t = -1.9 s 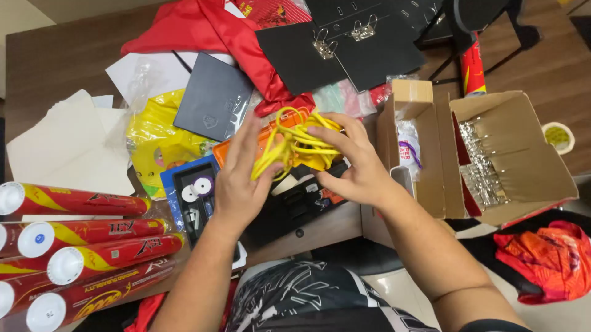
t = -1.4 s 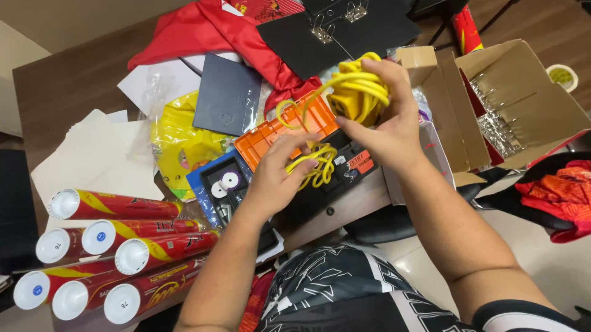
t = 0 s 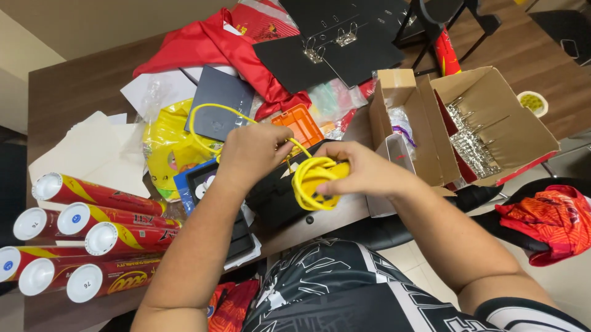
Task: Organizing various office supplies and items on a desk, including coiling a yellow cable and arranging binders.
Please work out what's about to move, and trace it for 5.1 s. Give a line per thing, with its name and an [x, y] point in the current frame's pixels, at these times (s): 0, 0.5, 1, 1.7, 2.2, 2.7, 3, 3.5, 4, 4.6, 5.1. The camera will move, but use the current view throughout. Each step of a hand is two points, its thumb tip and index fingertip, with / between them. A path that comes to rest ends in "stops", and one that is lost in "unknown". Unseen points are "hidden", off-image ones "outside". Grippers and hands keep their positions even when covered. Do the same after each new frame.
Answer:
yellow extension cord: [319, 182] [308, 159] [348, 96] [330, 122] [329, 179] [300, 198] [292, 201] [289, 212] [300, 213] [360, 129] [363, 90]
left hand: [291, 147]/[289, 141] [298, 146]/[287, 144] [315, 162]/[320, 171] [316, 162]/[321, 171] [305, 140]/[301, 139] [297, 152]/[297, 150] [287, 168]/[286, 164] [287, 170]/[290, 167] [286, 163]/[289, 160] [245, 102]/[251, 102] [303, 168]/[310, 114]
right hand: [320, 188]/[311, 171] [307, 176]/[317, 127] [343, 101]/[359, 75] [346, 109]/[322, 109] [341, 201]/[312, 153] [327, 190]/[309, 169] [333, 167]/[308, 159] [284, 238]/[291, 223] [303, 240]/[303, 216] [357, 154]/[373, 113] [348, 114]/[384, 61]

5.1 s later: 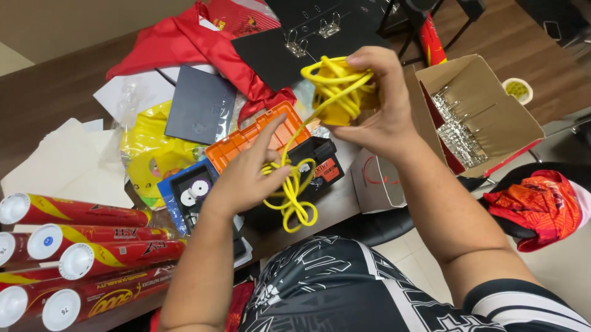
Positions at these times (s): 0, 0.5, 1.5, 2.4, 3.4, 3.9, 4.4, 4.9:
yellow extension cord: [339, 92] [312, 94] [314, 116] [302, 145] [300, 144] [332, 109] [309, 156] [351, 105]
left hand: [282, 178]/[286, 118] [280, 154]/[278, 157] [289, 160]/[282, 170] [293, 144]/[286, 140] [295, 166]/[291, 161] [298, 178]/[297, 200] [296, 174]/[297, 183] [287, 193]/[291, 209]
right hand: [325, 118]/[358, 62] [315, 130]/[324, 57] [329, 115]/[315, 91] [289, 171]/[318, 114] [296, 164]/[304, 118] [323, 125]/[336, 87] [331, 164]/[309, 124] [338, 125]/[355, 91]

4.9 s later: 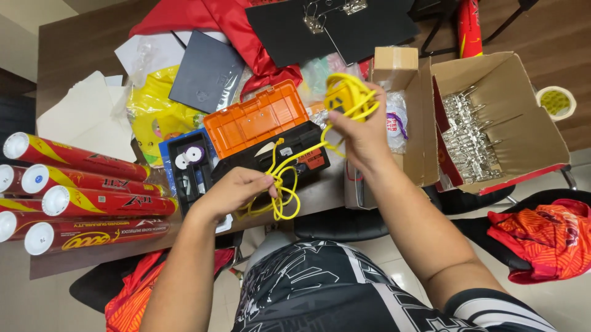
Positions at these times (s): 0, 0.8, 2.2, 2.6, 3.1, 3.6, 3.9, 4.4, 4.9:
yellow extension cord: [347, 101] [392, 83] [294, 151] [300, 115] [301, 181] [261, 145] [275, 111] [265, 117] [278, 132]
left hand: [270, 180]/[274, 196] [221, 160]/[214, 137] [233, 124]/[221, 105] [232, 130]/[236, 132] [224, 94]/[232, 104] [255, 130]/[263, 127] [244, 158]/[247, 164] [262, 149]/[268, 164] [258, 161]/[254, 170]
right hand: [329, 120]/[355, 87] [395, 87]/[397, 75] [286, 177]/[280, 123] [276, 148]/[270, 97] [303, 207]/[271, 161] [249, 172]/[255, 118] [268, 128]/[291, 92] [278, 128]/[255, 108] [278, 138]/[267, 121]

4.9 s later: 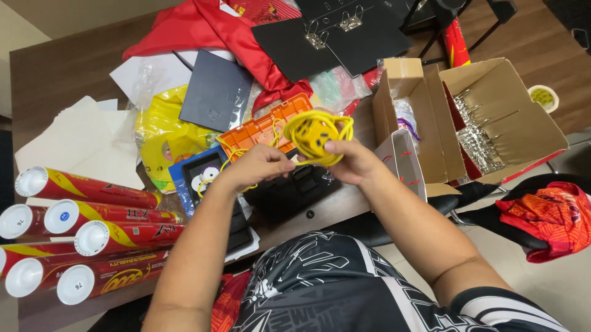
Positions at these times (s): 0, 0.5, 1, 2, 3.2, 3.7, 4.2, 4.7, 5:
yellow extension cord: [316, 136] [326, 172] [310, 149] [300, 151] [297, 164] [303, 155] [306, 150] [309, 143] [305, 131]
left hand: [292, 167]/[285, 177] [293, 162]/[262, 159] [328, 165]/[306, 141] [287, 140]/[291, 126] [296, 170]/[293, 140] [306, 157]/[272, 137] [289, 140]/[284, 131] [290, 137]/[285, 115] [295, 144]/[272, 103]
right hand: [328, 141]/[306, 126] [341, 196]/[312, 153] [291, 177]/[320, 115] [309, 139]/[299, 125] [310, 187]/[289, 119] [316, 176]/[309, 135] [313, 163]/[318, 122] [331, 129]/[322, 114] [334, 117]/[324, 104]

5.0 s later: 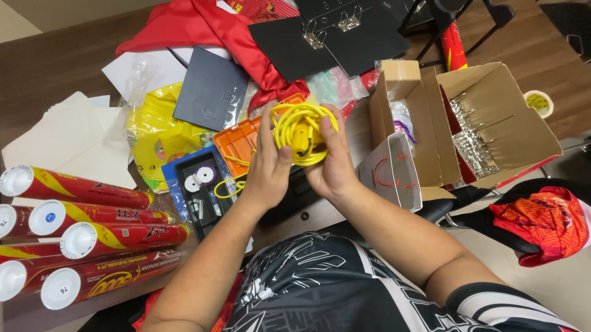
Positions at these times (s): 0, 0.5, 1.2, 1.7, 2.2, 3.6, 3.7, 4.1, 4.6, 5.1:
yellow extension cord: [302, 133] [259, 116] [190, 101] [195, 113] [161, 130] [256, 150] [258, 149] [255, 146] [215, 148] [251, 153]
left hand: [292, 146]/[269, 104] [262, 121]/[243, 95] [178, 112]/[189, 100] [172, 127]/[194, 123] [130, 152]/[125, 113] [278, 160]/[250, 123] [277, 164]/[244, 128] [255, 152]/[249, 135] [230, 147]/[224, 136] [277, 164]/[250, 130]
right hand: [331, 120]/[322, 105] [286, 122]/[296, 88] [275, 198]/[264, 203] [261, 187]/[240, 171] [303, 159]/[303, 161] [262, 129]/[260, 118] [260, 131]/[260, 126] [261, 126]/[265, 127] [300, 104]/[287, 126] [266, 171]/[261, 158]

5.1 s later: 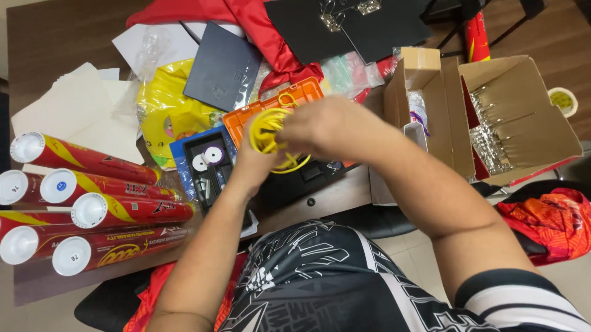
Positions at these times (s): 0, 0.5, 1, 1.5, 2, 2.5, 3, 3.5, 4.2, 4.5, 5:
yellow extension cord: [272, 136] [285, 148] [217, 118] [229, 115] [275, 146] [249, 140] [273, 193] [225, 134] [248, 134] [284, 166] [198, 108]
left hand: [296, 150]/[271, 114] [286, 168]/[297, 141] [192, 119]/[224, 107] [247, 124]/[215, 99] [286, 166]/[271, 110] [258, 146]/[245, 114] [256, 221]/[294, 164] [234, 152]/[218, 95] [253, 155]/[247, 97] [287, 197]/[255, 93] [196, 118]/[195, 91]
right hand: [288, 154]/[284, 141] [294, 121]/[282, 111] [299, 142]/[294, 137] [302, 149]/[279, 142] [291, 136]/[268, 124] [310, 115]/[302, 84] [327, 20]/[319, 12] [354, 81]/[366, 74] [342, 107]/[348, 82] [280, 79]/[285, 77] [292, 164]/[292, 163]

